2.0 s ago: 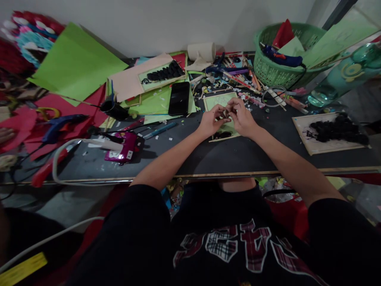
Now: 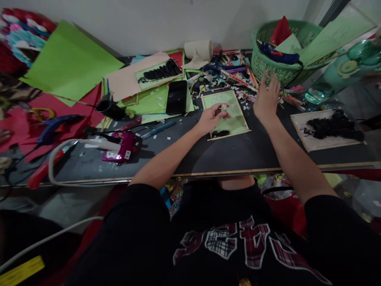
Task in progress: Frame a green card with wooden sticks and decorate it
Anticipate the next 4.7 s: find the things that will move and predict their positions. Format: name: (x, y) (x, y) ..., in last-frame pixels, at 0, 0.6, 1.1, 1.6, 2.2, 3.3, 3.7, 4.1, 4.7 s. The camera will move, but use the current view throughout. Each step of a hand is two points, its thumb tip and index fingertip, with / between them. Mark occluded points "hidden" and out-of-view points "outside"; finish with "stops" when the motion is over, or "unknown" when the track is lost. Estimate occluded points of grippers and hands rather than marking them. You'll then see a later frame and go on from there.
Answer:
small black decorative piece: (218, 110) (221, 111) (219, 109) (226, 115) (232, 132) stops
left hand: (227, 112)/(228, 109) (224, 109)/(226, 111) (227, 113)/(228, 108) (228, 119)/(225, 108) (214, 114)/(222, 111) (216, 114)/(222, 111) (214, 115)/(219, 105) stops
right hand: (253, 91)/(252, 83) (229, 118)/(220, 103) (234, 104)/(236, 90) (227, 118)/(226, 114) (235, 131)/(236, 130) (227, 105)/(221, 100) (214, 120)/(213, 96) (217, 125)/(217, 105) (228, 116)/(236, 96)

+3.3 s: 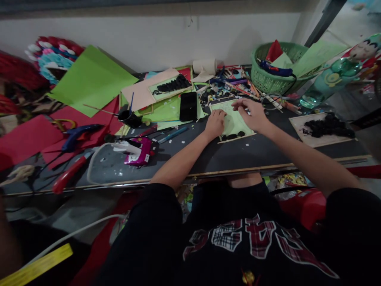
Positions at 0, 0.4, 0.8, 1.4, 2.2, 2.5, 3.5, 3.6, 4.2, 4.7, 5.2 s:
thin white tape roll: (271, 102) (271, 102) (271, 102) (271, 102) (271, 102) (271, 102) (265, 104) (260, 105) (234, 115) stops
left hand: (222, 120)/(227, 117) (220, 121)/(224, 112) (220, 122)/(225, 114) (218, 122)/(224, 114) (222, 119)/(222, 106) (219, 119)/(221, 114) (218, 115)/(222, 109) (221, 115)/(225, 108) (227, 116)/(228, 108) (229, 120)/(233, 112) (229, 120)/(231, 112)
right hand: (234, 111)/(228, 107) (223, 124)/(221, 104) (225, 129)/(224, 112) (234, 121)/(240, 103) (224, 116)/(224, 108) (220, 124)/(222, 108) (258, 104)/(258, 96) unknown

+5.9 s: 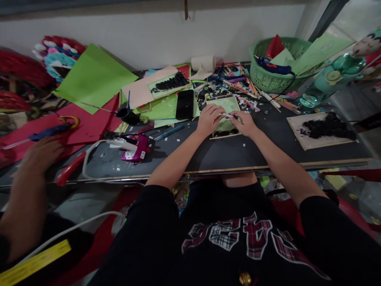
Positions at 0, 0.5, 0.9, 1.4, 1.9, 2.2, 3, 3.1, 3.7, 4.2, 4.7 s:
thin white tape roll: (229, 116) (231, 117) (232, 114) (230, 109) (233, 109) (232, 108) (228, 109) (229, 108) (232, 106) (232, 106) (238, 117)
left hand: (225, 116)/(225, 113) (228, 121)/(228, 119) (226, 121)/(224, 110) (226, 121)/(227, 115) (223, 116)/(224, 116) (225, 117)/(225, 115) (225, 115)/(222, 110) (226, 115)/(223, 109) (228, 115)/(224, 114) (226, 114)/(221, 105) (229, 119)/(227, 119)
right hand: (229, 119)/(226, 121) (234, 120)/(231, 125) (234, 118)/(230, 120) (227, 121)/(224, 121) (229, 114)/(224, 104) (226, 117)/(224, 115) (226, 117)/(224, 115) (226, 117)/(224, 115) (228, 116)/(226, 115) (229, 115)/(226, 116) (231, 118)/(231, 121)

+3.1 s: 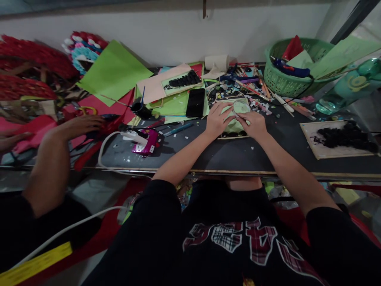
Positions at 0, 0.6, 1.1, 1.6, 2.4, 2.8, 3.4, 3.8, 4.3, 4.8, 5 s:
thin white tape roll: (240, 110) (243, 108) (243, 107) (248, 119) (275, 100) (273, 106) stops
left hand: (235, 117)/(233, 110) (238, 116)/(233, 115) (236, 115)/(232, 106) (239, 120)/(236, 120) (236, 117)/(233, 116) (236, 119)/(233, 115) (227, 93)/(224, 89) (228, 89)/(227, 92) (231, 93)/(235, 93) (234, 105)/(233, 100) (231, 109)/(231, 106)
right hand: (235, 118)/(233, 117) (237, 117)/(236, 116) (239, 117)/(236, 118) (240, 120)/(240, 122) (264, 101)/(263, 105) (238, 115)/(239, 113) (243, 109)/(243, 112) (244, 116)/(242, 117) (246, 115)/(246, 118) (247, 114)/(246, 115) (244, 113)/(247, 108)

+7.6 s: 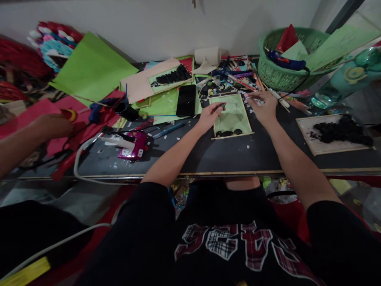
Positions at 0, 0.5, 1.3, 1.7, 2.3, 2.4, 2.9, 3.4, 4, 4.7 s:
small black decorative piece: (223, 106) (226, 110) (227, 114) (227, 113) (228, 114) (228, 114) (228, 113) (228, 114) (230, 121) (229, 125)
left hand: (224, 106)/(226, 104) (227, 111)/(229, 108) (228, 114)/(229, 116) (229, 114)/(230, 114) (229, 115)/(231, 116) (229, 116)/(231, 116) (228, 116)/(231, 115) (228, 116)/(231, 116) (229, 123)/(233, 122) (228, 131)/(229, 126)
right hand: (246, 98)/(247, 98) (231, 111)/(229, 113) (228, 112)/(230, 115) (229, 111)/(229, 115) (229, 114)/(230, 116) (230, 115)/(230, 116) (230, 115)/(230, 115) (227, 114)/(229, 115) (227, 123)/(233, 120) (229, 124)/(230, 122)

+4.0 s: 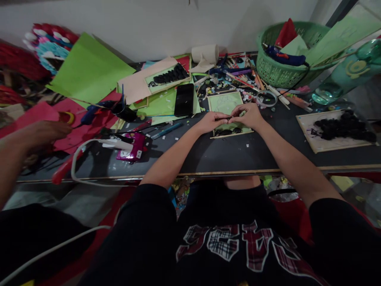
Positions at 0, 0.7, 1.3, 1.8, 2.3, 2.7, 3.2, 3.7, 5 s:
small black decorative piece: (229, 119) (228, 124) (224, 112) (224, 113) stops
left hand: (228, 122)/(232, 120) (227, 129)/(228, 125) (227, 115)/(224, 111) (226, 118)/(223, 113) stops
right hand: (226, 122)/(231, 118) (228, 122)/(229, 120) (224, 117)/(224, 117) (226, 113)/(227, 116) stops

